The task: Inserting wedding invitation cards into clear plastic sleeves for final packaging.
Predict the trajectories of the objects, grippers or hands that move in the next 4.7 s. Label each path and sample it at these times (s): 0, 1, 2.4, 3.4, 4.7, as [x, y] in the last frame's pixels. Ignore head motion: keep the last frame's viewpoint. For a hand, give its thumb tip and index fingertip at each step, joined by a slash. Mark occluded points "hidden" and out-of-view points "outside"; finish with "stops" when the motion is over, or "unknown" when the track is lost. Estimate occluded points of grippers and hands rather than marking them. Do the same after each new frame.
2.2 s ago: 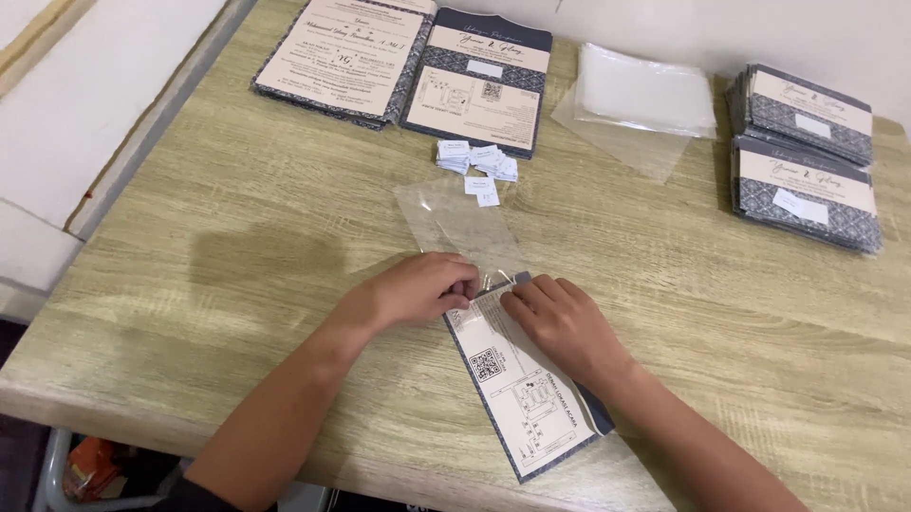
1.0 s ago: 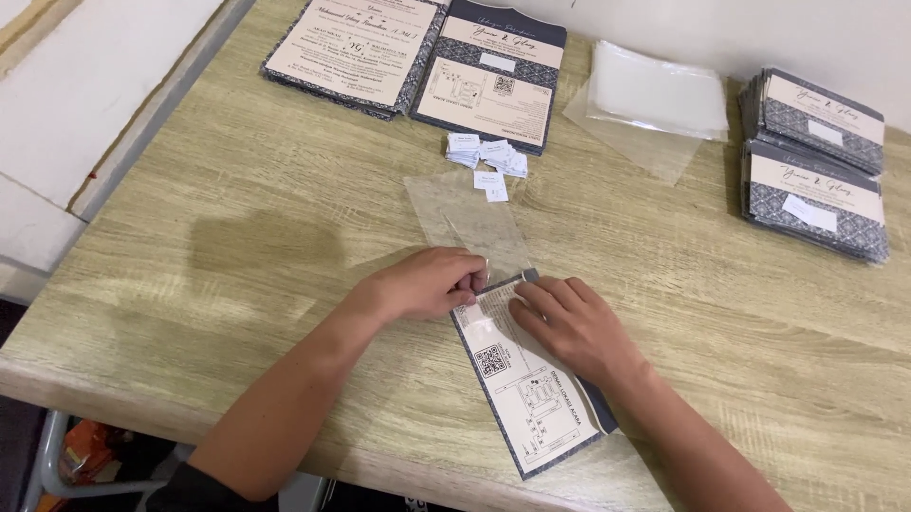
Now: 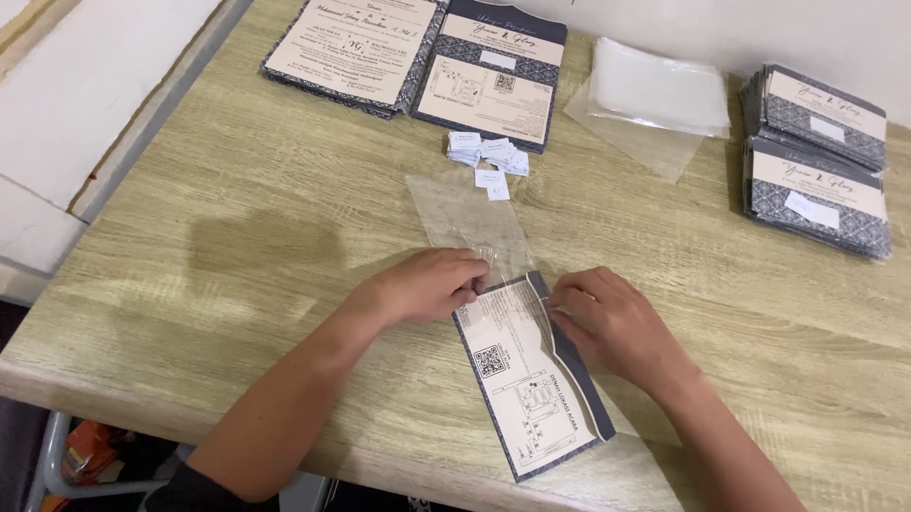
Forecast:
folded navy and cream invitation card: [530, 377] [528, 374] [526, 384] [544, 311] [564, 294]
clear plastic sleeve: [470, 235] [481, 226] [473, 243] [571, 191] [584, 188]
left hand: [470, 300]/[471, 296] [486, 338]/[483, 333] [475, 302]/[437, 331] [508, 256]/[505, 230] [510, 254]/[509, 239]
right hand: [556, 315]/[555, 302] [551, 324]/[549, 318] [550, 324]/[558, 301] [606, 283]/[640, 247] [594, 286]/[596, 280]

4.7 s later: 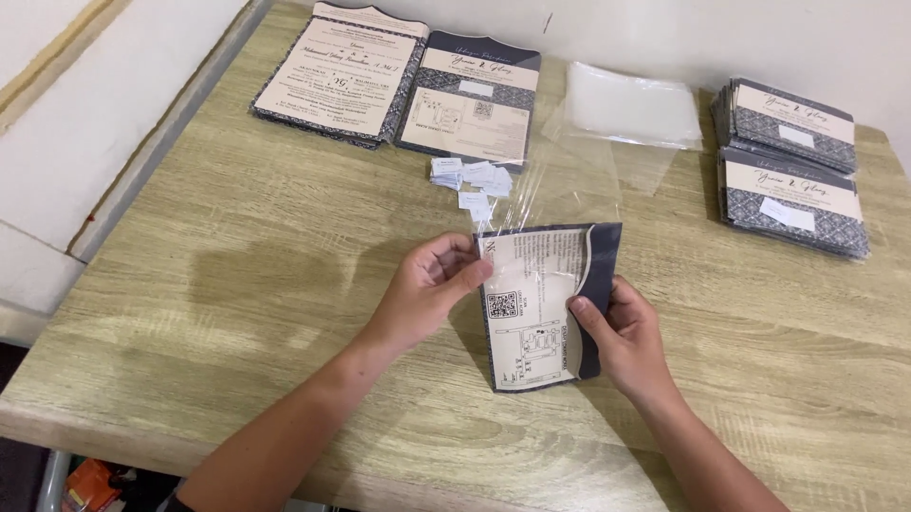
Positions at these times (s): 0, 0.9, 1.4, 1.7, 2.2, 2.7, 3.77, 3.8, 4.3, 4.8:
folded navy and cream invitation card: [544, 309] [551, 322] [546, 308] [547, 310] [535, 321] [529, 328] [528, 318] [530, 318] [520, 322] [519, 311]
clear plastic sleeve: [555, 206] [552, 209] [551, 200] [551, 200] [542, 220] [539, 254] [538, 250] [538, 250] [538, 254] [535, 239]
left hand: [488, 273]/[487, 259] [520, 319]/[515, 277] [519, 306]/[527, 280] [518, 306]/[528, 280] [510, 309]/[518, 290] [508, 306]/[513, 270] [511, 293]/[517, 274] [511, 293]/[517, 276] [511, 295]/[512, 276] [506, 293]/[504, 268]
right hand: [573, 299]/[574, 293] [609, 281]/[598, 284] [605, 282]/[613, 277] [606, 283]/[609, 281] [593, 290]/[605, 269] [595, 287]/[599, 289] [588, 288]/[593, 286] [589, 289]/[594, 286] [596, 293]/[599, 300] [599, 293]/[595, 305]

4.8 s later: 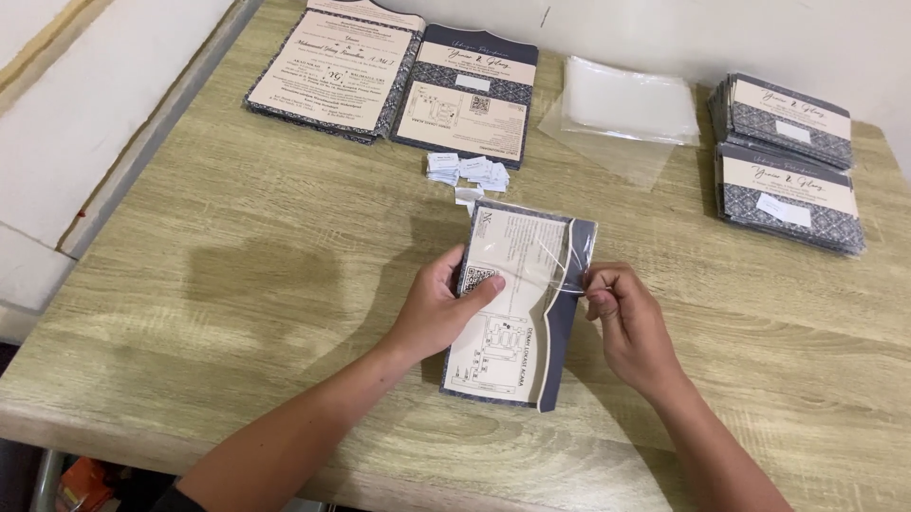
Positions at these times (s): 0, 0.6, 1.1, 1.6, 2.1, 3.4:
clear plastic sleeve: [532, 235] [535, 228] [540, 208] [551, 209] [554, 216] [557, 263]
left hand: [503, 289]/[501, 264] [507, 298]/[506, 271] [504, 296]/[504, 272] [512, 303]/[515, 271] [519, 305]/[521, 280] [520, 308]/[516, 269]
right hand: [597, 289]/[593, 301] [572, 301]/[577, 296] [544, 317]/[615, 278] [564, 303]/[552, 300] [540, 315]/[549, 296] [542, 311]/[551, 301]

